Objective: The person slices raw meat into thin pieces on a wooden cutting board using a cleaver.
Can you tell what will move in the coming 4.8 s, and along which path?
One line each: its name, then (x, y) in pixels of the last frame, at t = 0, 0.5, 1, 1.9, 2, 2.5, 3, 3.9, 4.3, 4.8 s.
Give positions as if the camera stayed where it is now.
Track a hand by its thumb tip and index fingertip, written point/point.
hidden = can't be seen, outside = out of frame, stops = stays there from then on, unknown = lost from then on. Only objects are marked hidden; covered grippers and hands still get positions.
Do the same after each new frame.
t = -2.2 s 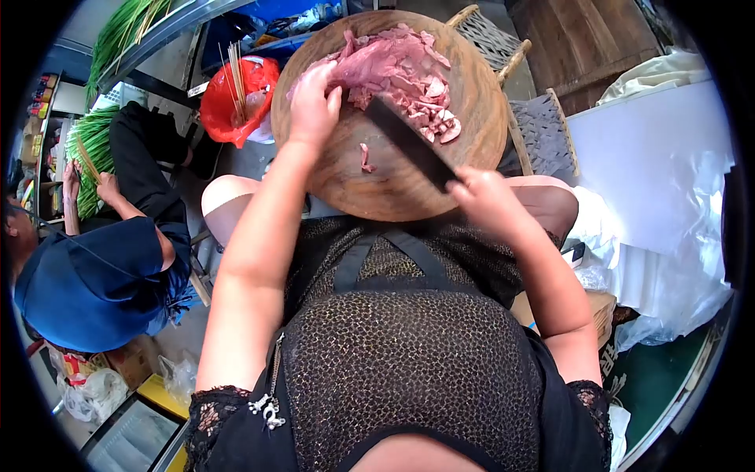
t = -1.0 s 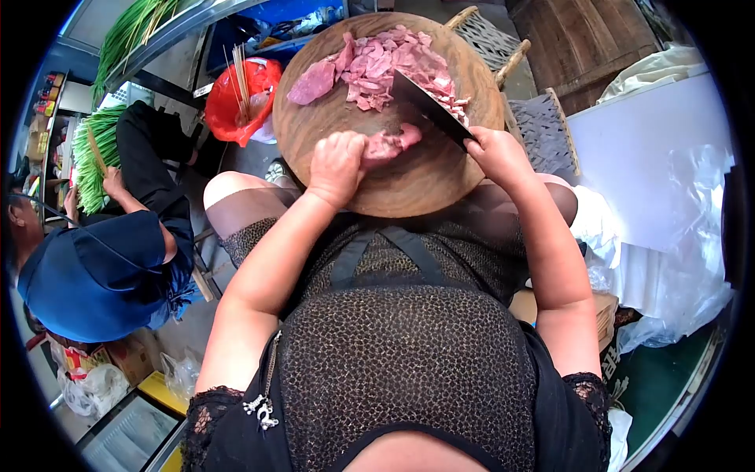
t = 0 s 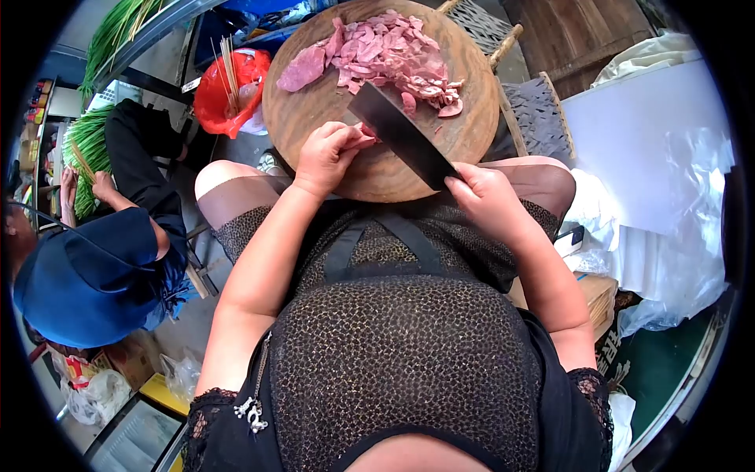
dark steel cleaver: (402, 136) (395, 148) (354, 117) (436, 146) (439, 146) (439, 152) (412, 136) (378, 137) (390, 135) (398, 145)
large raw meat chunk: (363, 138) (363, 139) (366, 150) (352, 56) stops
smaller raw meat chunk: hidden (400, 115) (400, 115) (379, 101) (371, 117) (377, 156) (378, 151) (382, 154) stops
left hand: (358, 144)/(359, 136) (358, 148)/(361, 133) (359, 157)/(364, 147) (368, 129)/(371, 108) (361, 143)/(357, 121) (373, 167)/(376, 142) (374, 161)/(377, 143) (374, 158)/(384, 139) stops
right hand: (448, 182)/(443, 173) (434, 187)/(435, 183) (396, 148)/(399, 152) (488, 179)/(485, 177) (489, 179)/(487, 177) (480, 189)/(477, 184) (458, 180)/(452, 166) (435, 171)/(435, 163) (447, 165)/(443, 155) (461, 176)/(462, 175)

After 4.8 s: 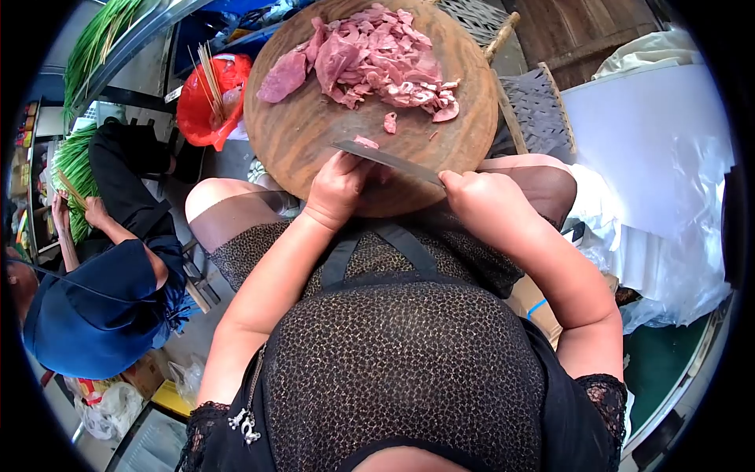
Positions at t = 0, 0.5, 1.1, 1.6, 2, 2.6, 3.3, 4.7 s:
dark steel cleaver: (389, 162) (386, 158) (371, 157) (400, 171) (392, 174) (378, 156) (378, 168) (352, 145)
left hand: (368, 169)/(377, 153) (368, 172)/(375, 158) (365, 176)/(376, 154) (368, 168)/(376, 160) (373, 160)/(385, 159) (361, 178)/(369, 162) (371, 171)/(376, 158) (358, 184)/(366, 165)
right hand: (459, 194)/(460, 191) (444, 185)/(446, 181) (431, 186)/(430, 181) (456, 203)/(450, 186) (455, 205)/(453, 197) (427, 176)/(427, 172) (441, 198)/(443, 197) (408, 174)/(410, 171)

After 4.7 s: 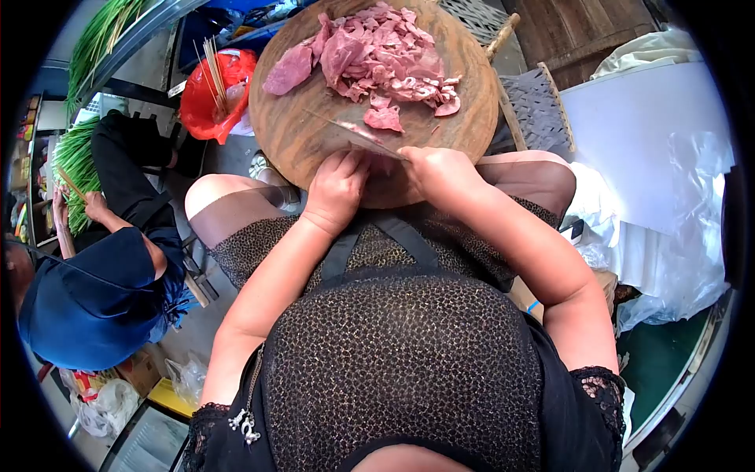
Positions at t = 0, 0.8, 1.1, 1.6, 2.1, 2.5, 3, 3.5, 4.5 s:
dark steel cleaver: (356, 136) (371, 158) (369, 126) (380, 166) (369, 133) (392, 153) (366, 115) (381, 168) (371, 171)
smaller raw meat chunk: (377, 164) (374, 171) (373, 164) (371, 174) (367, 163) (371, 160) (369, 162) (366, 173) (362, 181)
left hand: (362, 175)/(370, 157) (364, 175)/(371, 155) (361, 180)/(366, 159) (363, 182)/(367, 162) (359, 197)/(363, 166) (357, 188)/(363, 159) (353, 181)/(364, 156) (362, 166)/(368, 153) (359, 197)/(365, 164)
right hand: (411, 165)/(412, 163) (434, 187)/(436, 188) (417, 160)/(417, 151) (444, 194)/(444, 191) (415, 167)/(419, 165) (444, 187)/(442, 176) (415, 156)/(415, 147) (443, 201)/(442, 197) (437, 202)/(432, 188)

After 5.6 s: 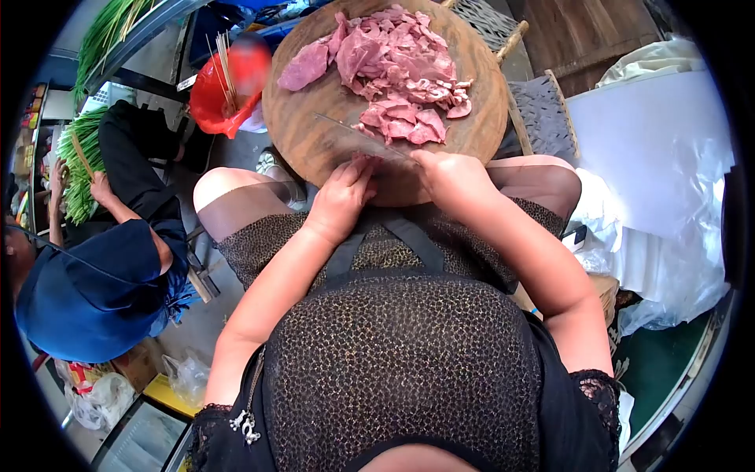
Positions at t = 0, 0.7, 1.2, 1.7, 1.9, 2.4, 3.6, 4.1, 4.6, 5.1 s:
dark steel cleaver: (366, 140) (372, 151) (363, 164) (373, 174) (367, 165) (381, 168) (366, 145) (358, 161) (377, 167) (353, 130)
smaller raw meat chunk: (372, 164) (368, 165) (365, 178) (366, 181) (367, 178) (370, 172) (360, 165) (352, 167) (354, 169) hidden
left hand: (369, 193)/(372, 164) (370, 189)/(373, 167) (366, 191)/(369, 173) (366, 191)/(372, 173) (362, 187)/(371, 168) (367, 182)/(375, 167) (356, 177)/(362, 168) (351, 177)/(361, 168) (349, 176)/(356, 169) (347, 164)/(358, 155)
right hand: (422, 172)/(420, 163) (426, 173)/(423, 165) (421, 187)/(418, 179) (436, 194)/(436, 194) (417, 182)/(421, 183) (444, 200)/(441, 189) (417, 176)/(422, 174) (411, 183)/(420, 182) (430, 197)/(436, 195) (390, 175)/(394, 170)

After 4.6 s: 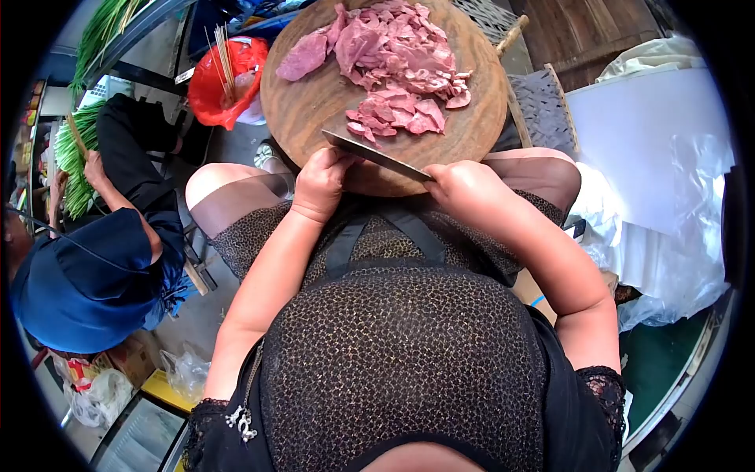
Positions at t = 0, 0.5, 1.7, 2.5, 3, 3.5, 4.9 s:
dark steel cleaver: (375, 156) (351, 118) (426, 97) (382, 175) (375, 130) (432, 119) (372, 165)
left hand: (347, 166)/(354, 158) (345, 153)/(356, 145) (339, 100)/(343, 89) (360, 181)/(369, 169) (346, 144)/(350, 131) (363, 137)/(361, 125) (357, 179)/(367, 169)
right hand: (429, 185)/(436, 184) (389, 164)/(392, 159) (453, 151)/(456, 165) (437, 212)/(431, 196) (425, 174)/(421, 164) (469, 171)/(462, 162) (429, 186)/(434, 187)

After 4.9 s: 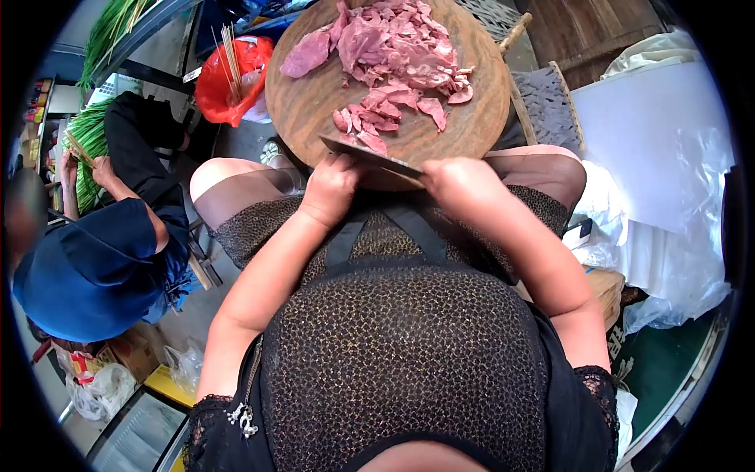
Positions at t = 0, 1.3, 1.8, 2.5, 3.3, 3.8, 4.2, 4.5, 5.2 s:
dark steel cleaver: (373, 158) (474, 85) (397, 151) (468, 67) (399, 132) (365, 159) (445, 82) (455, 87) (414, 141)
left hand: (359, 173)/(368, 164) (360, 141)/(361, 112) (370, 160)/(375, 149) (440, 130)/(452, 116) (343, 170)/(348, 155) (343, 165)/(348, 156) (349, 146)/(353, 132) (390, 94)/(395, 74) (339, 106)/(339, 98)
right hand: (429, 179)/(435, 181) (493, 140)/(491, 131) (448, 182)/(444, 169) (487, 127)/(483, 122) (450, 177)/(445, 166) (415, 183)/(423, 182) (477, 124)/(481, 124) (484, 134)/(486, 135) (466, 176)/(466, 170)

